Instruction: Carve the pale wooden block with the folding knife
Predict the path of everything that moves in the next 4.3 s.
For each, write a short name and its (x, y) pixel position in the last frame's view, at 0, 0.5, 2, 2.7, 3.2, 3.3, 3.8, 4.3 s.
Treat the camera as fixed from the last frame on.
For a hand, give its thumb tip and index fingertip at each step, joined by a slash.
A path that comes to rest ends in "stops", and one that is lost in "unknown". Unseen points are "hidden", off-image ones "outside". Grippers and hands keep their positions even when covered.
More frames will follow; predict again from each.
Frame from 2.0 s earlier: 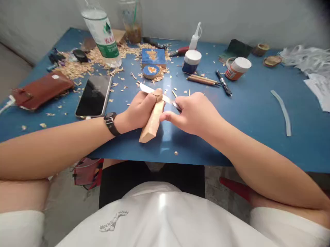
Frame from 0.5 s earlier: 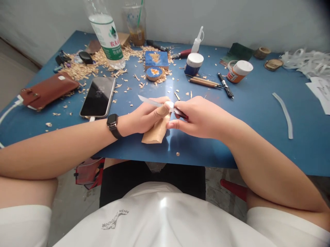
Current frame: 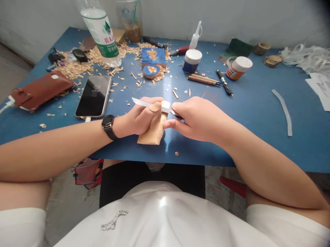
folding knife: (166, 110) (167, 107) (170, 106) (170, 105) (169, 105) (167, 111) (170, 104) (166, 110)
left hand: (169, 102)/(156, 116) (166, 92)/(154, 112) unknown
right hand: (160, 123)/(177, 123) (162, 122)/(182, 120) (164, 124)/(186, 121) (166, 115)/(185, 119) (163, 119)/(185, 121) (163, 120)/(182, 123) (159, 112)/(181, 120) (159, 121)/(175, 125)

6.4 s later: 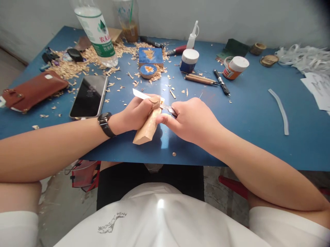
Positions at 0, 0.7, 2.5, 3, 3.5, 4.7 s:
left hand: (158, 97)/(149, 109) (162, 103)/(150, 114) (163, 103)/(156, 117) unknown
right hand: (157, 116)/(178, 122) (148, 122)/(180, 123) (154, 124)/(175, 126) (153, 115)/(177, 120) (157, 116)/(178, 120) (159, 114)/(177, 114)

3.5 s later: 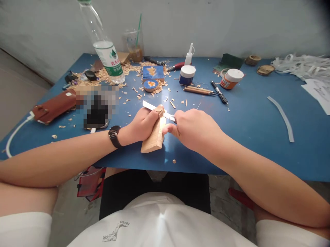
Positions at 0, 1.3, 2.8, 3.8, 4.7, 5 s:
pale wooden block: (155, 135) hidden (153, 134) hidden (152, 136) (150, 126)
right hand: (159, 125)/(178, 128) (161, 123)/(178, 123) (154, 133)/(170, 130) (157, 136)/(176, 130) (153, 131)/(180, 129) (154, 127)/(178, 121)

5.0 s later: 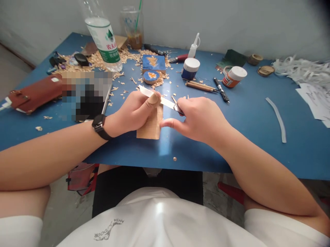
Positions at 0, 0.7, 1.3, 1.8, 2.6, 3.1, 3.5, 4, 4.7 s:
pale wooden block: (151, 121) (156, 117) (155, 118) (158, 121) (158, 122) (155, 118) (157, 122) (154, 117) (154, 117)
folding knife: (169, 104) (167, 108) (171, 102) (166, 111) (166, 112) (172, 102) (163, 116) (167, 102) (162, 109)
left hand: (159, 93)/(148, 111) (162, 108)/(159, 105) (166, 96)/(163, 104) (163, 110)/(165, 106) (167, 114)/(165, 107) (163, 94)/(160, 105) (165, 118)/(170, 105) (158, 94)/(163, 99) (155, 104)/(166, 101)
right hand: (155, 122)/(179, 117) (159, 122)/(176, 120) (155, 119)/(181, 116) (158, 125)/(178, 121) (160, 125)/(177, 122) (155, 118)/(182, 115) (154, 124)/(170, 125) (152, 111)/(176, 114) (154, 119)/(169, 123)

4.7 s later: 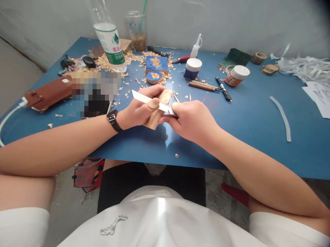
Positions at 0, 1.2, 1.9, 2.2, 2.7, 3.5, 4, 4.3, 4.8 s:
folding knife: (164, 108) (166, 104) (166, 102) (170, 100) (166, 104) (166, 103) (169, 101) (169, 98) (167, 102)
left hand: (158, 101)/(168, 99) (163, 98)/(167, 98) (164, 95)/(167, 99) (164, 89)/(165, 97) (166, 98)/(169, 101) (165, 96)/(169, 102) (165, 92)/(167, 97) (162, 86)/(162, 98) (167, 96)/(169, 104)
right hand: (156, 117)/(171, 121) (157, 111)/(172, 114) (156, 114)/(174, 113) (156, 108)/(176, 112) (159, 115)/(172, 116) (157, 116)/(175, 114) (157, 110)/(178, 109) (156, 107)/(180, 109) (158, 115)/(174, 109)

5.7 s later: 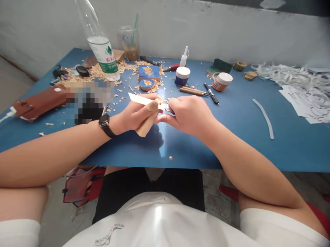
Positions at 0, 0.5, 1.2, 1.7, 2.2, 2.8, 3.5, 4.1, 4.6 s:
left hand: (160, 102)/(158, 114) (155, 99)/(158, 109) (157, 103)/(160, 110) (156, 99)/(159, 106) (151, 98)/(153, 104) (157, 105)/(162, 104) (156, 98)/(159, 107) (154, 96)/(158, 106) (159, 99)/(160, 110)
right hand: (151, 118)/(171, 113) (152, 112)/(170, 111) (149, 119)/(167, 115) (151, 111)/(167, 111) (147, 113)/(167, 111) (148, 115)/(167, 110) (149, 114)/(171, 110) (152, 109)/(170, 109) (149, 110)/(173, 109)

